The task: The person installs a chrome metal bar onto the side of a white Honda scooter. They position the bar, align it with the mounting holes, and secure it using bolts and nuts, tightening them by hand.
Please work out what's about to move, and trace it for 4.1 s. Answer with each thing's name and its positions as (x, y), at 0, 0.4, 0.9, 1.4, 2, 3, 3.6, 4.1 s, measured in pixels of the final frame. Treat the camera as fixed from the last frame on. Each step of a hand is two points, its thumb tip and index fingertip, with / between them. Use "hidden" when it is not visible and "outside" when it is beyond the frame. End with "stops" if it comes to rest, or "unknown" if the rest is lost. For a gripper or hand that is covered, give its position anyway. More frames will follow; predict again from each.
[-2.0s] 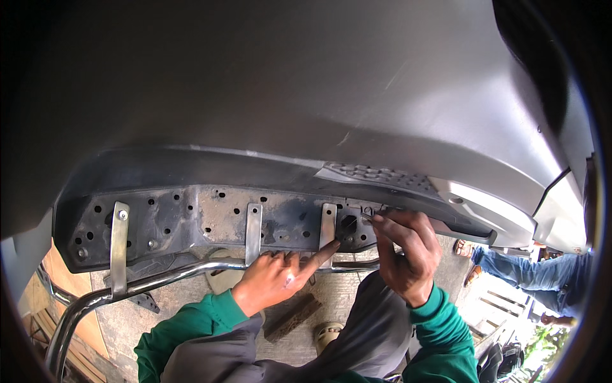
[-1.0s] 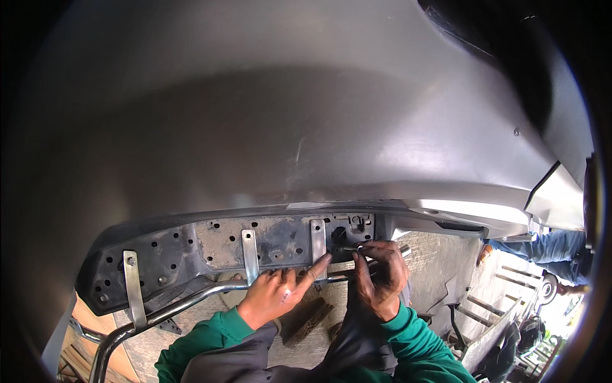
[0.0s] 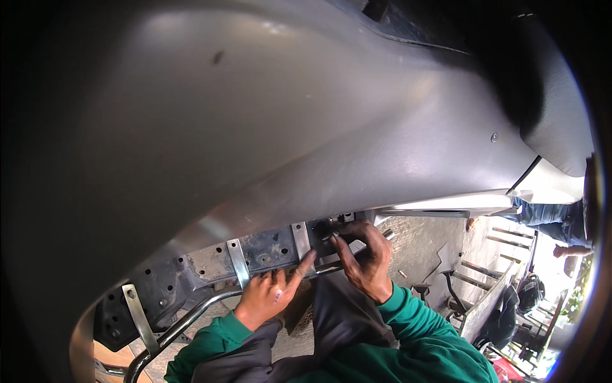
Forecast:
small silver bolt: (329, 237) hidden hidden hidden (299, 229) hidden hidden (299, 227)
right hand: (337, 238)/(343, 231) (314, 233)/(314, 223) (313, 248)/(302, 230) (310, 246)/(302, 231) (301, 236)/(302, 223) (304, 235)/(299, 221) (306, 233)/(302, 223) (300, 234)/(304, 221)

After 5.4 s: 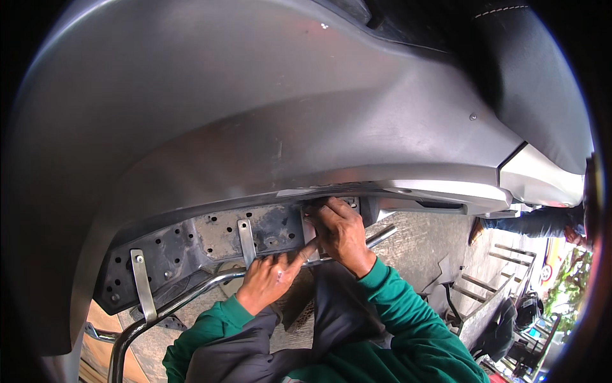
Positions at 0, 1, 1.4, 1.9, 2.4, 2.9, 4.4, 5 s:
left hand: (290, 264)/(314, 241) (290, 263)/(315, 240) (288, 264)/(313, 241) (289, 263)/(314, 241) (290, 263)/(314, 241) (290, 263)/(313, 239) (282, 263)/(297, 236) (283, 263)/(295, 237)
right hand: (318, 225)/(309, 210) (312, 221)/(306, 208) (305, 219)/(312, 207) (308, 219)/(314, 210) (312, 220)/(313, 209) (308, 219)/(316, 214) (301, 217)/(300, 199) (300, 219)/(300, 203)

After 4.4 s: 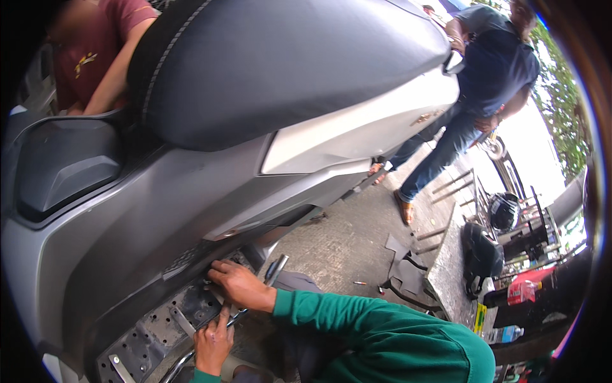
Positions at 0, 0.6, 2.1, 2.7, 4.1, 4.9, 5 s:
chrome guard bar with brackets: (184, 359) (185, 358) (157, 365) (166, 364) (171, 344) stops
left hand: (232, 329)/(227, 302) (232, 329)/(226, 303) (224, 318)/(219, 289) (219, 309)/(201, 321) (218, 277)/(218, 281) (219, 279)/(215, 283) (219, 281)/(214, 284)
right hand: (219, 286)/(210, 273) (219, 287)/(212, 275) (210, 274)/(205, 266) (207, 268)/(197, 262) (222, 267)/(208, 263) (217, 264)/(212, 255) (219, 262)/(214, 254)

